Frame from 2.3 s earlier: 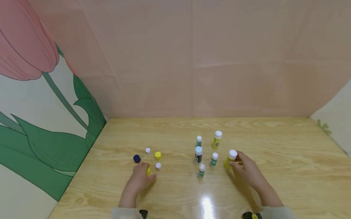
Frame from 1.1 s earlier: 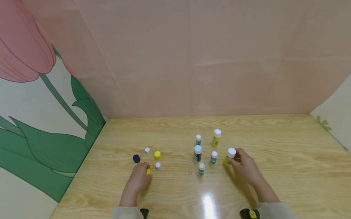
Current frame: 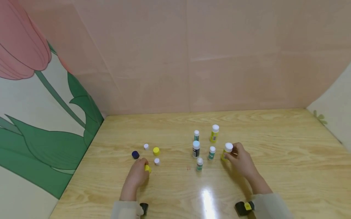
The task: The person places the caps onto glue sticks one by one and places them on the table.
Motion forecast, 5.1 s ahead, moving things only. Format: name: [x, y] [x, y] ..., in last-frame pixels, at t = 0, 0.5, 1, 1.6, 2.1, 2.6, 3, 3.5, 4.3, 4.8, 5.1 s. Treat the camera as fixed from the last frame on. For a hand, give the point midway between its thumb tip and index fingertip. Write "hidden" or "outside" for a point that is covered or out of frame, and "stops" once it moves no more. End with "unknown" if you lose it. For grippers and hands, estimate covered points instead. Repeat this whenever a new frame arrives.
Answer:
yellow glue stick cap: [148, 168] [148, 164] [151, 163] [153, 163] [157, 163] [159, 162] [161, 163] [162, 163] [165, 164] [167, 165] [169, 165]
yellow glue stick: [227, 152] [229, 152] [230, 151] [232, 152] [232, 152] [232, 152] [232, 154] [231, 155] [229, 158] [228, 160] [226, 160]
left hand: [158, 168] [158, 162] [161, 160] [163, 161] [166, 161] [169, 161] [170, 162] [171, 162] [174, 162] [176, 164] [178, 164]
right hand: [236, 150] [239, 148] [239, 148] [241, 148] [241, 149] [240, 150] [239, 152] [237, 154] [233, 157] [231, 159] [231, 160]

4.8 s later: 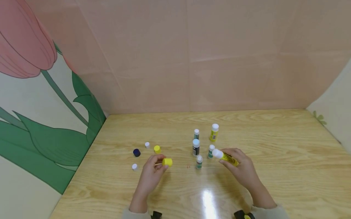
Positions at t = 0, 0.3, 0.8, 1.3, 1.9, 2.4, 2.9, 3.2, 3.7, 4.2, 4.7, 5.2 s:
yellow glue stick cap: [167, 162] [168, 162] [171, 163] [173, 163] [174, 163] [176, 164] [179, 165] [180, 165] [182, 165] [183, 166] stops
yellow glue stick: [227, 158] [225, 158] [223, 159] [221, 160] [219, 161] [218, 162] [217, 162] [215, 163] [214, 164] [213, 165] stops
left hand: [176, 161] [177, 161] [179, 162] [182, 163] [183, 163] [185, 163] [187, 164] [188, 165] [190, 165] [191, 165] stops
right hand: [230, 157] [229, 158] [228, 159] [226, 160] [224, 161] [223, 162] [221, 162] [220, 163] [219, 164] [218, 165] stops

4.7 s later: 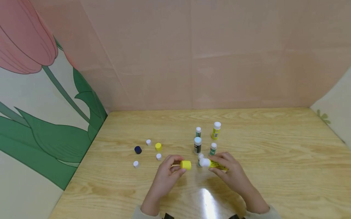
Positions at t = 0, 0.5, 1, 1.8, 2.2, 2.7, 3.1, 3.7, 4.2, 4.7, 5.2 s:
yellow glue stick cap: [186, 165] [187, 165] [189, 166] [190, 166] [191, 167] [192, 167] [192, 167] stops
yellow glue stick: [213, 164] [213, 165] [212, 166] [210, 167] [209, 168] [209, 169] stops
left hand: [194, 165] [195, 165] [197, 166] [198, 166] [199, 167] [200, 167] [200, 167] stops
right hand: [219, 165] [218, 165] [217, 166] [214, 168] [214, 169] [214, 169] [213, 170] stops

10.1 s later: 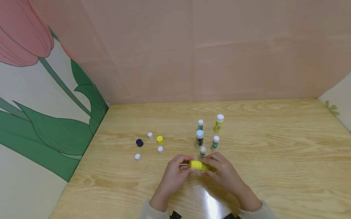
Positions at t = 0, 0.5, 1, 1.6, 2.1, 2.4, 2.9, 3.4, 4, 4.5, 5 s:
yellow glue stick cap: [195, 165] [195, 165] [197, 166] [203, 164] [207, 164] [209, 165] [212, 163] stops
yellow glue stick: [205, 167] [206, 168] [207, 169] [213, 167] [217, 167] [219, 168] [221, 167] stops
left hand: [203, 164] [204, 165] [202, 166] [200, 166] [197, 165] [197, 165] [195, 163] [192, 163] [188, 160] stops
right hand: [210, 167] [211, 168] [212, 169] [219, 167] [224, 168] [225, 168] [228, 167] stops

